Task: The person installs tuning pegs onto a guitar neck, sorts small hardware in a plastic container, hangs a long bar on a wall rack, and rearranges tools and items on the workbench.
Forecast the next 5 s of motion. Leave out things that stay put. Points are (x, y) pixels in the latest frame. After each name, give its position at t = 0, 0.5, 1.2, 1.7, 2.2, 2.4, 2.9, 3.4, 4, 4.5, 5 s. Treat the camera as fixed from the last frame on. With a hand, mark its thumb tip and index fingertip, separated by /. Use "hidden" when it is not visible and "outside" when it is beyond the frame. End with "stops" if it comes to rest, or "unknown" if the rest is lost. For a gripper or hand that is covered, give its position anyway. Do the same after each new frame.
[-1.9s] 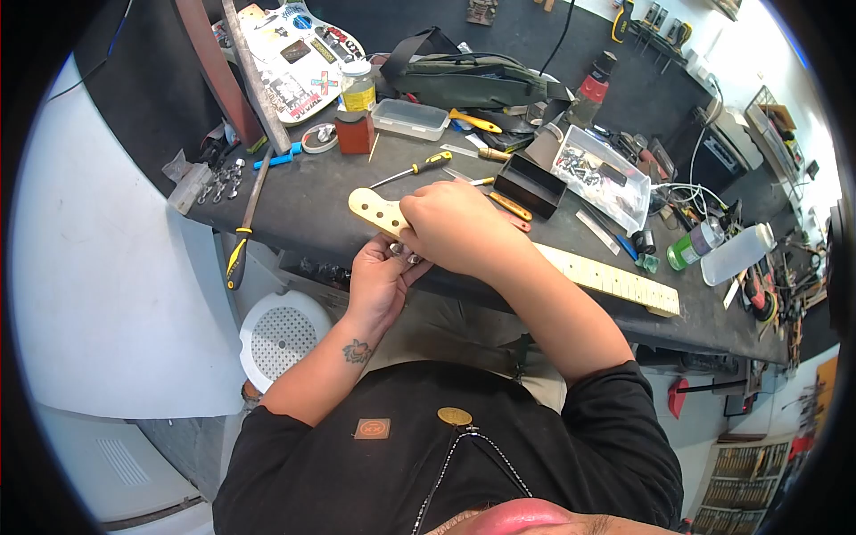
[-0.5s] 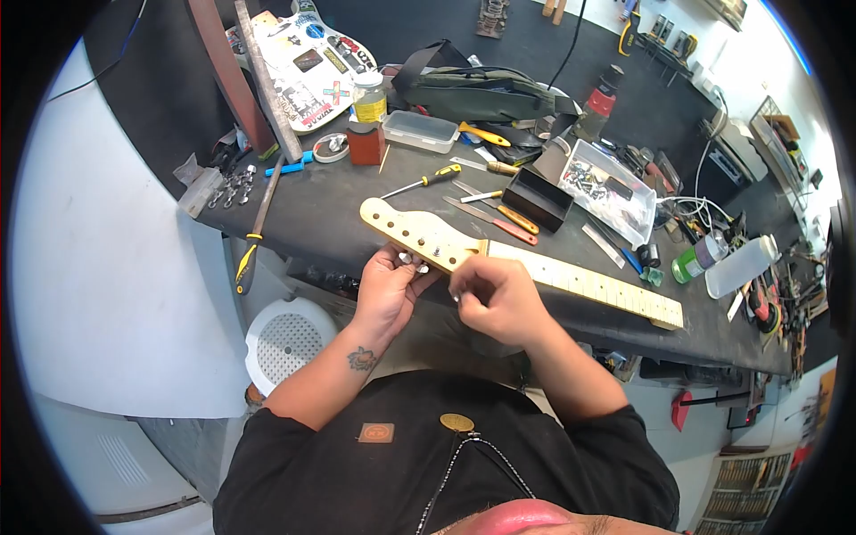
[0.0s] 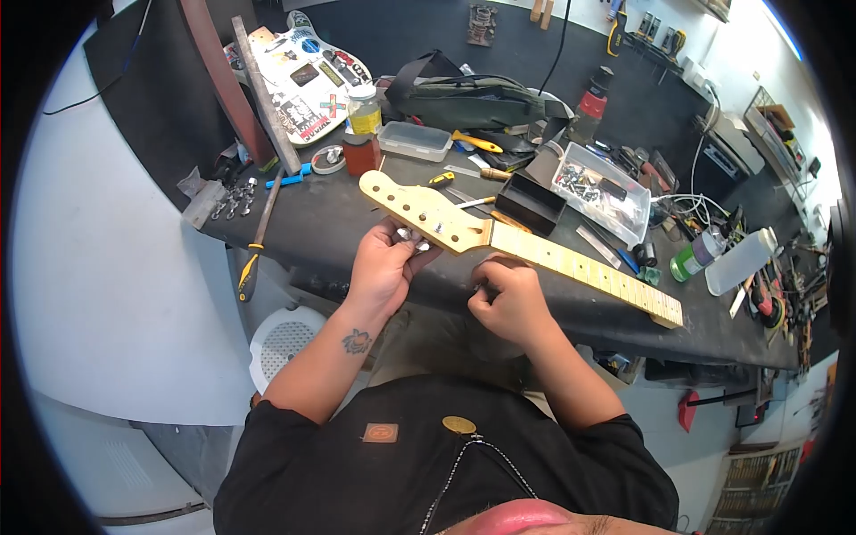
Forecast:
maple guitar neck: (532, 247) (530, 271) stops
chrome tuning peg: (405, 234) (382, 242) (446, 303) (455, 296) (455, 307) stops
left hand: (417, 229)/(423, 215) (387, 239)/(388, 229) (448, 307)/(454, 298) (453, 300)/(458, 293) (453, 310)/(461, 302) (454, 308)/(461, 300) (454, 308)/(462, 300) (456, 309)/(462, 302) stops
right hand: (478, 293)/(478, 281) (482, 291)/(482, 279) (486, 286)/(482, 277) (488, 288)/(483, 277) (470, 302)/(474, 301) (476, 298)/(481, 295) (474, 300)/(481, 295) (470, 299)/(483, 306) stops

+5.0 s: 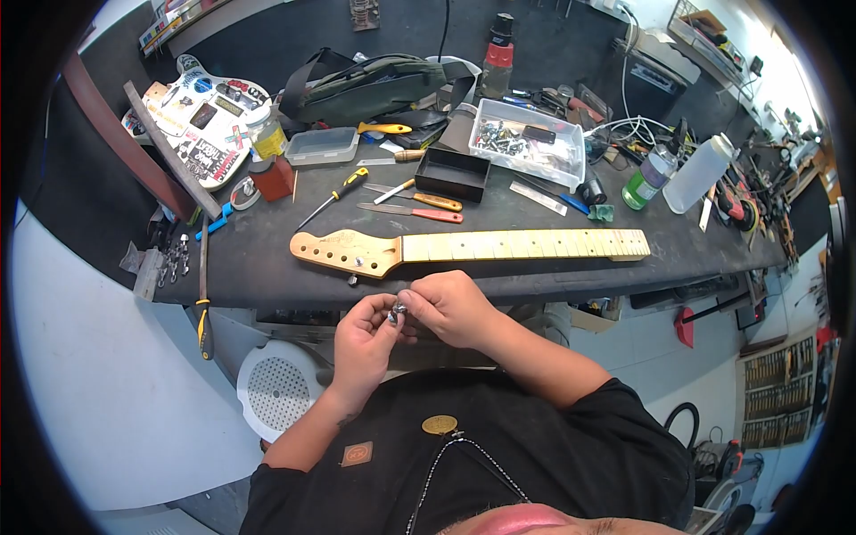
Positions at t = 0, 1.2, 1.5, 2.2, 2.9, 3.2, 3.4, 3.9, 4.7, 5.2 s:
chrome tuning peg: (353, 280) (353, 280) (353, 280) (353, 280) (350, 293) stops
left hand: (399, 312)/(404, 303) (400, 315)/(399, 300) (415, 331)/(410, 302) (368, 302)/(379, 292) (354, 288)/(357, 271) (357, 289)/(359, 273) (359, 286)/(357, 266) (358, 289)/(360, 274) stops
right hand: (409, 302)/(421, 305) (408, 302)/(416, 305) (497, 141)/(504, 147) (426, 267)/(423, 229) (359, 285)/(359, 271) (368, 289)/(362, 279) (357, 279)/(362, 266) (364, 288)/(354, 279) (355, 302)/(356, 289) (367, 295)/(361, 277)

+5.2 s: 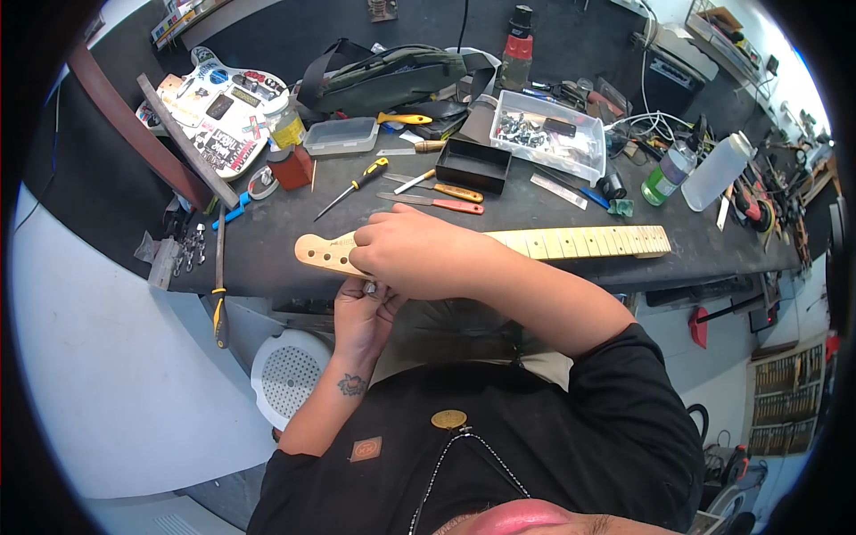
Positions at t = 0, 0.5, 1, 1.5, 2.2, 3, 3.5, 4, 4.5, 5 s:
chrome tuning peg: (369, 288) (369, 285) (369, 284) (369, 284) (369, 284) (381, 327) (418, 317) (408, 308) (414, 312) (419, 307)
left hand: (380, 278)/(383, 262) (378, 276)/(382, 262) (378, 275)/(384, 263) (379, 278)/(381, 264) (378, 277)/(381, 263) (384, 329)/(392, 318) (423, 314)/(432, 309) (412, 309)/(420, 303) (418, 312)/(428, 305) (421, 308)/(429, 300)
right hand: (387, 285)/(381, 267) (391, 281)/(384, 266) (390, 280)/(383, 264) (394, 280)/(387, 260) (432, 346)/(424, 341) (451, 295)/(447, 291) (444, 309)/(442, 300) (449, 299)/(446, 291) (441, 313)/(439, 302) (438, 295)/(449, 303)

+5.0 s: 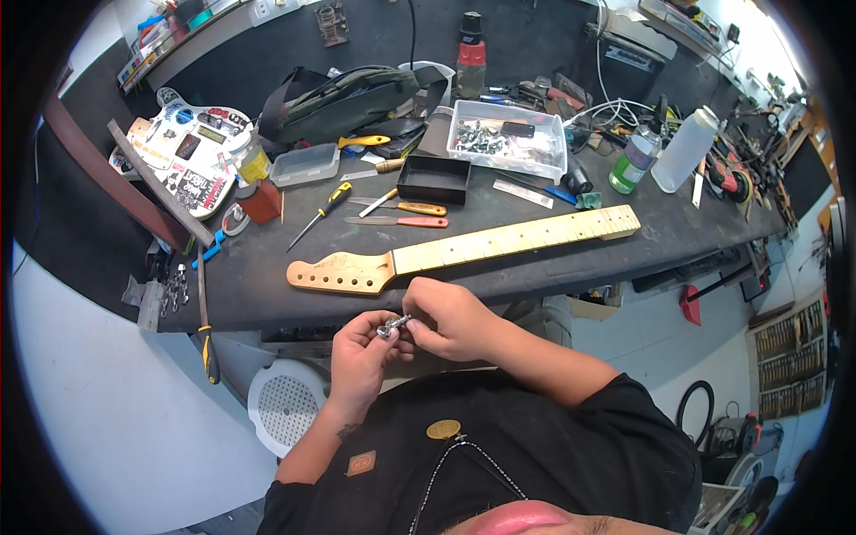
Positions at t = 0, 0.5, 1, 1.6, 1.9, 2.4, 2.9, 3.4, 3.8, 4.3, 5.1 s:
small clear bag with pink contents: hidden hidden hidden hidden hidden hidden hidden hidden (528, 130) (527, 115) (538, 110)
left hand: (393, 327)/(400, 319) (396, 328)/(403, 316) (400, 324)/(406, 315) (402, 327)/(409, 317) (406, 327)/(412, 318) (404, 326)/(410, 316) (403, 327)/(408, 312) (419, 345)/(423, 330) stops
right hand: (405, 313)/(419, 320) (409, 328)/(419, 315) (412, 314)/(427, 314) (413, 325)/(426, 318) (412, 322)/(426, 316) (417, 320)/(431, 316) (413, 320)/(424, 317) (510, 128)/(518, 125) (544, 126)/(542, 118) (541, 114)/(543, 108) (546, 100)/(548, 93)

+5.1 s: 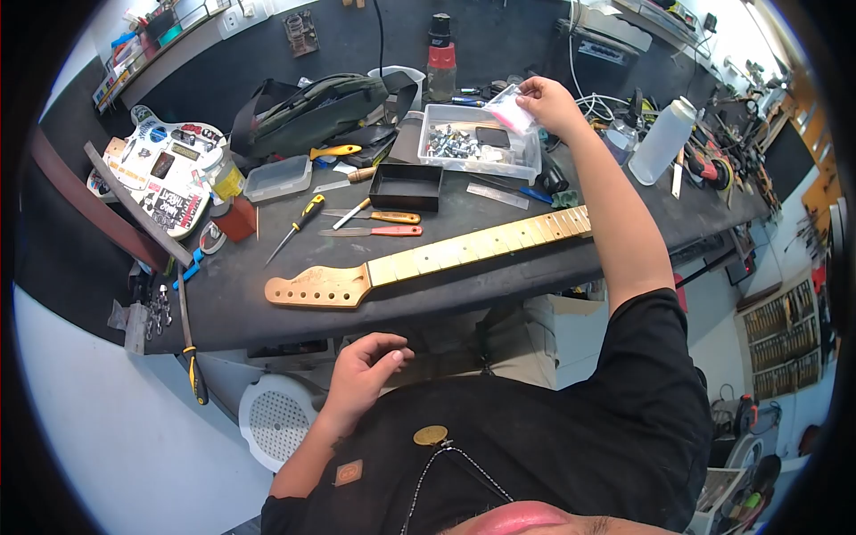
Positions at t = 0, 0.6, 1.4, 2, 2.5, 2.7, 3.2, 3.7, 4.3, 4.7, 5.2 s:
small clear bag with pink contents: (510, 110) (488, 135) (492, 135) (492, 135) (492, 135) (492, 135) hidden hidden hidden hidden hidden
small blue and translucent plastic case: hidden hidden hidden hidden hidden hidden hidden (270, 321) (283, 398) (304, 365) (495, 142)
left hand: (400, 353)/(407, 343) (405, 357)/(410, 345) (204, 325)/(195, 297) unknown
right hand: (517, 100)/(520, 92) (506, 145)/(508, 131) (507, 166)/(508, 158) (435, 224)/(450, 210) (358, 182)/(386, 189) (372, 185)/(390, 197) (331, 223)/(337, 215) (312, 272)/(307, 266) (306, 331)/(311, 319) (309, 334)/(314, 320) (514, 145)/(514, 126)

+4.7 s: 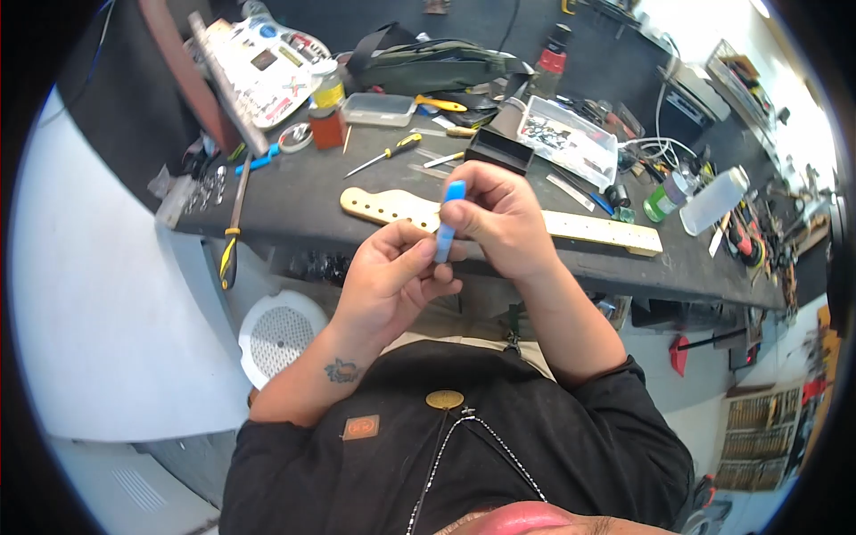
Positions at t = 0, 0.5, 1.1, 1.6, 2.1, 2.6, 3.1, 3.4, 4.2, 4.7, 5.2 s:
maple guitar neck: (508, 219) (508, 219) (508, 219) (506, 219) (509, 223) (507, 222) (508, 221) (507, 221) (396, 79) (434, 234) (491, 227)
small blue and translucent plastic case: (449, 222) (589, 144) (571, 141) stops
left hand: (418, 247)/(431, 241) (363, 230)/(365, 220) (339, 212)/(341, 211) (346, 221)/(345, 213) (445, 234)/(449, 200) (423, 235)/(417, 205) (369, 210)/(333, 190) (395, 233)/(379, 197) (432, 88)/(406, 42) (356, 216)/(368, 196) (449, 232)/(462, 237)
right hand: (444, 209)/(443, 204) (602, 152)/(605, 137) (579, 172)/(585, 144) (537, 243)/(551, 204) (537, 242)/(559, 210) (538, 240)/(558, 208) (535, 236)/(553, 208) (535, 237)/(552, 207) (426, 129)/(448, 86) (409, 254)/(420, 214) (499, 248)/(506, 212)

